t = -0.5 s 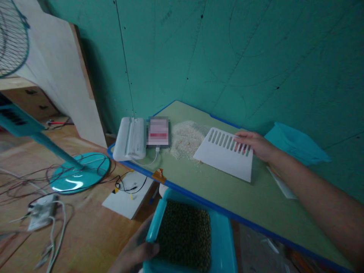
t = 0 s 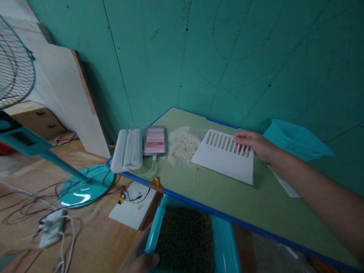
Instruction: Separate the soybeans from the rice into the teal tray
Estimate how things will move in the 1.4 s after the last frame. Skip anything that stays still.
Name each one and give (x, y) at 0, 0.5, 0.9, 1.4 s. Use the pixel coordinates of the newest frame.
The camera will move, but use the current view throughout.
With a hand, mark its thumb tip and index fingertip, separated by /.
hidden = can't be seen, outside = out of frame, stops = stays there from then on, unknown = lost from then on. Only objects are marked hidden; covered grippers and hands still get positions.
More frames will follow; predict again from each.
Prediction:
white slotted scraper: (225, 156) (226, 163) (221, 165) (222, 185)
single soybean: (197, 168) (197, 168) (195, 179) (197, 203)
left hand: (154, 255)/(163, 224) (161, 258)/(168, 229) (157, 258)/(161, 247) (158, 258)/(160, 255)
right hand: (229, 141)/(230, 144) (230, 146)/(231, 149) (226, 148)/(226, 151) (226, 162)/(227, 166)

